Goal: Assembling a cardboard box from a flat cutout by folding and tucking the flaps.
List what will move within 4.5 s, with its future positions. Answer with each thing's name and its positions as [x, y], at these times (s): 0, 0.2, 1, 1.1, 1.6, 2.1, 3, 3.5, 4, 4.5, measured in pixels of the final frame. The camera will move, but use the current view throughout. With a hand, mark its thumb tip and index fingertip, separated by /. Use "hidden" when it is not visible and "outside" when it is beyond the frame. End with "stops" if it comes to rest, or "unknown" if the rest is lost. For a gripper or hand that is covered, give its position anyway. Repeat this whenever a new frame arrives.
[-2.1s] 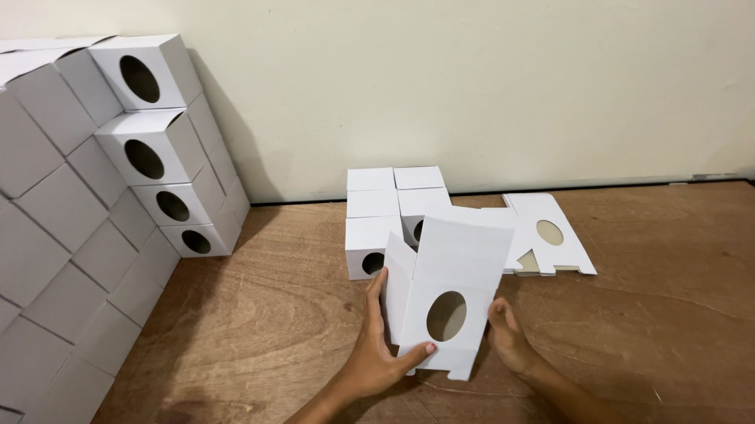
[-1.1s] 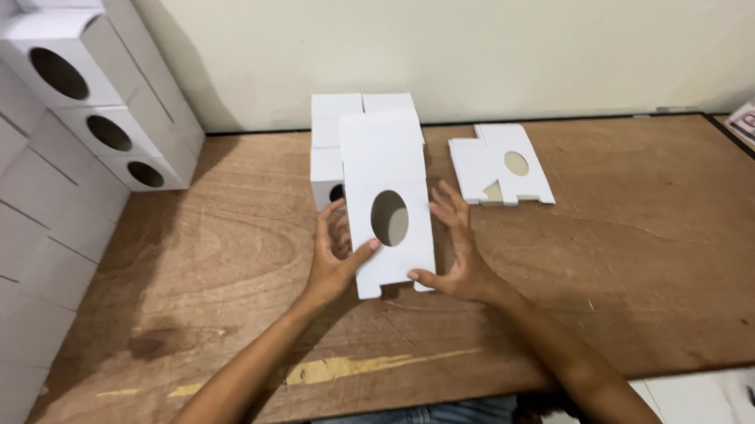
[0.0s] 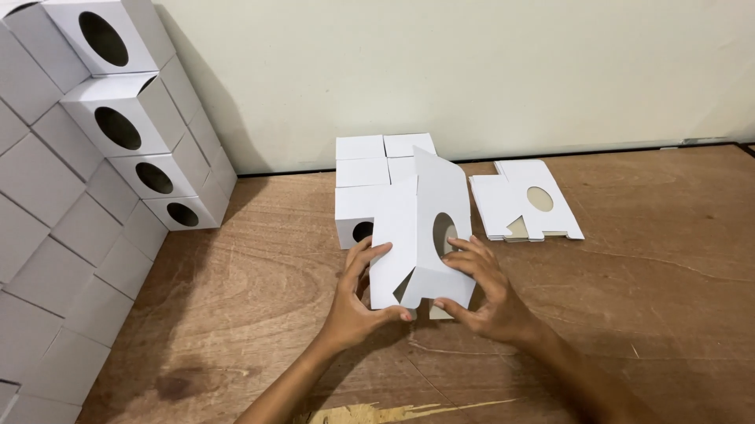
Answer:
white cardboard box cutout with oval window: [419, 241] [422, 245] [427, 257] [427, 256] [421, 274] [428, 273] [409, 275] [411, 272] [420, 276] [423, 268]
left hand: [413, 319]/[386, 246] [412, 330]/[390, 250] [410, 296]/[396, 262] [400, 303]/[401, 268] [377, 275]/[355, 275] [414, 299]/[417, 267] [401, 288]/[409, 286] [400, 286]/[407, 292] [403, 289]/[408, 285] [410, 300]/[411, 298]
right hand: [437, 304]/[442, 266] [438, 302]/[448, 265] [436, 301]/[450, 266] [436, 305]/[444, 265] [443, 299]/[423, 296] [435, 308]/[426, 311] [413, 327]/[404, 315] [413, 327]/[417, 295] [415, 326]/[415, 283] [417, 315]/[412, 286]

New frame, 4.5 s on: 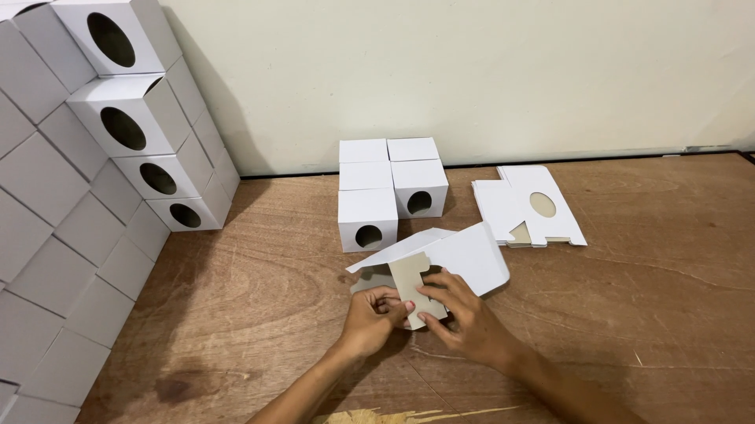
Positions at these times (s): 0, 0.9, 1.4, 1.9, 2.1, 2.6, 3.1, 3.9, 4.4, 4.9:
white cardboard box cutout with oval window: [427, 271] [423, 276] [423, 290] [404, 248] [407, 246] [417, 244] [420, 246] [402, 291] [407, 301] [409, 312]
left hand: [414, 303]/[415, 301] [408, 295]/[410, 303] [409, 292]/[417, 299] [394, 285]/[400, 292] [398, 291]/[406, 299] [405, 303]/[424, 323] [430, 332]/[427, 332] [430, 317]/[425, 323] [427, 315]/[412, 301] [413, 303]/[423, 292]
right hand: [420, 318]/[416, 289] [416, 324]/[409, 296] [427, 332]/[419, 304] [424, 325]/[421, 319] [414, 334]/[400, 315] [436, 305]/[421, 313] [455, 289]/[451, 303] [448, 291]/[438, 294] [459, 283]/[450, 283] [452, 290]/[448, 301]

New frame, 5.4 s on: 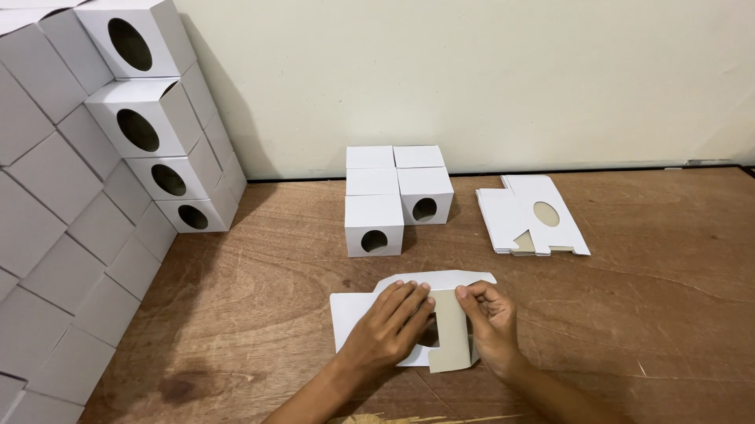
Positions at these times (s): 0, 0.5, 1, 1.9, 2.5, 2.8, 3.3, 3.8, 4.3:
white cardboard box cutout with oval window: [415, 320] [411, 320] [408, 319] [398, 304] [395, 302] [396, 303] [393, 301] [391, 299] [388, 297]
left hand: [425, 315]/[430, 302] [425, 311]/[431, 305] [421, 310]/[428, 302] [405, 292]/[412, 285] [398, 287]/[407, 280] [400, 286]/[407, 281] [396, 283]/[403, 277] [393, 282]/[401, 276] [387, 280]/[397, 271]
right hand: [460, 291]/[458, 302] [461, 297]/[461, 310] [457, 298]/[456, 310] [442, 304]/[437, 309] [434, 310]/[439, 319] [434, 309]/[448, 323] [431, 313]/[436, 320] [430, 317]/[431, 320] [428, 318]/[429, 316]

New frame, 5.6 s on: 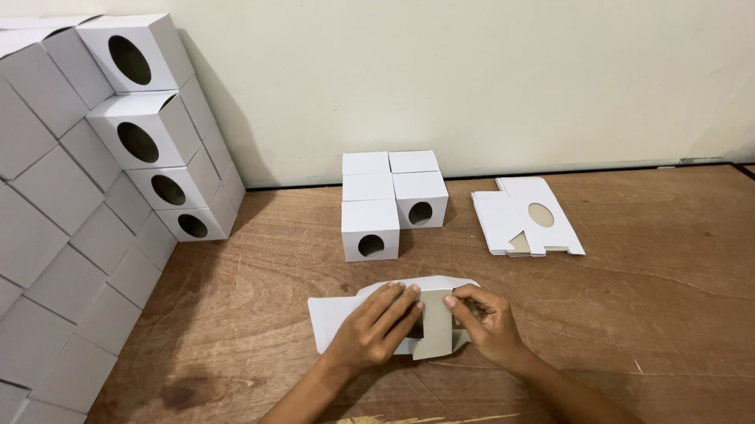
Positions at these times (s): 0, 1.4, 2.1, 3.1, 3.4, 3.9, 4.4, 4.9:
white cardboard box cutout with oval window: [401, 318] [447, 311] [438, 296] [410, 287] [410, 289] stops
left hand: [414, 310]/[419, 304] [418, 325]/[414, 268] [416, 328]/[406, 258] [403, 300]/[402, 263] [404, 306]/[402, 267] [419, 327]/[405, 262] [419, 325]/[413, 276] [422, 326]/[418, 275]
right hand: [448, 302]/[444, 309] [488, 254]/[502, 287] [498, 248]/[481, 244] [450, 316]/[438, 308] [431, 321]/[432, 309] [427, 323]/[426, 310] [437, 317]/[434, 294] [437, 314]/[433, 308]

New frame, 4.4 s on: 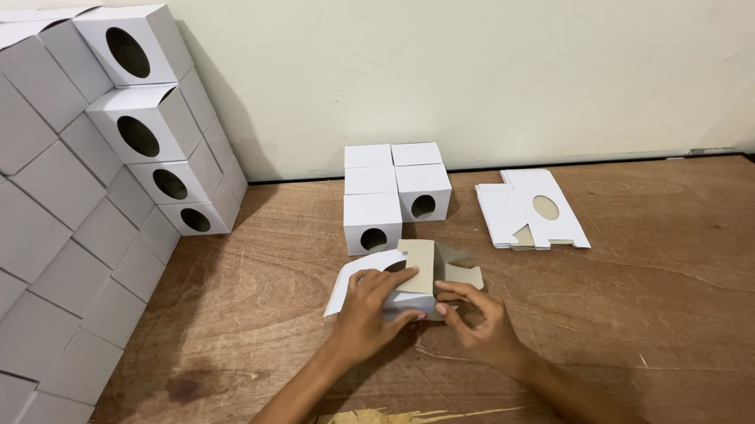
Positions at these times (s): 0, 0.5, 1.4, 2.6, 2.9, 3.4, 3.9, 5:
left hand: [422, 318]/[416, 269] [425, 319]/[421, 268] [421, 310]/[430, 281] [424, 315]/[425, 277] [416, 307]/[417, 271] [422, 309]/[421, 273] [415, 303]/[412, 264] [417, 303]/[408, 262]
right hand: [440, 310]/[437, 287] [440, 307]/[435, 301] [440, 308]/[435, 297] [442, 305]/[441, 310] [432, 309]/[433, 298] [444, 302]/[443, 304] [442, 299]/[442, 297] [442, 303]/[441, 296]

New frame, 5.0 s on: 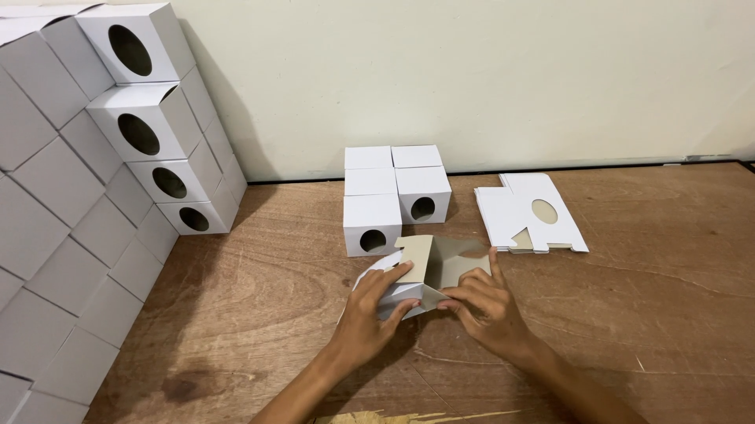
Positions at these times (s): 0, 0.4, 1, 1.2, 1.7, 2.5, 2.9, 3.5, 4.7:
white cardboard box cutout with oval window: [413, 279] [410, 277] [415, 281] [411, 283] [411, 275] [393, 287] [401, 281] [445, 259] [416, 289]
left hand: [416, 305]/[408, 263] [423, 312]/[425, 275] [427, 314]/[429, 277] [421, 312]/[426, 274] [389, 280]/[363, 246] [405, 315]/[413, 325] [399, 323]/[416, 319] [379, 277]/[368, 254] [399, 286]/[395, 271]
right hand: [442, 305]/[440, 298] [446, 303]/[448, 312] [442, 307]/[444, 312] [440, 308]/[443, 309] [439, 320]/[432, 325] [454, 302]/[433, 290] [465, 300]/[446, 277] [470, 272]/[463, 254] [479, 278]/[474, 256]

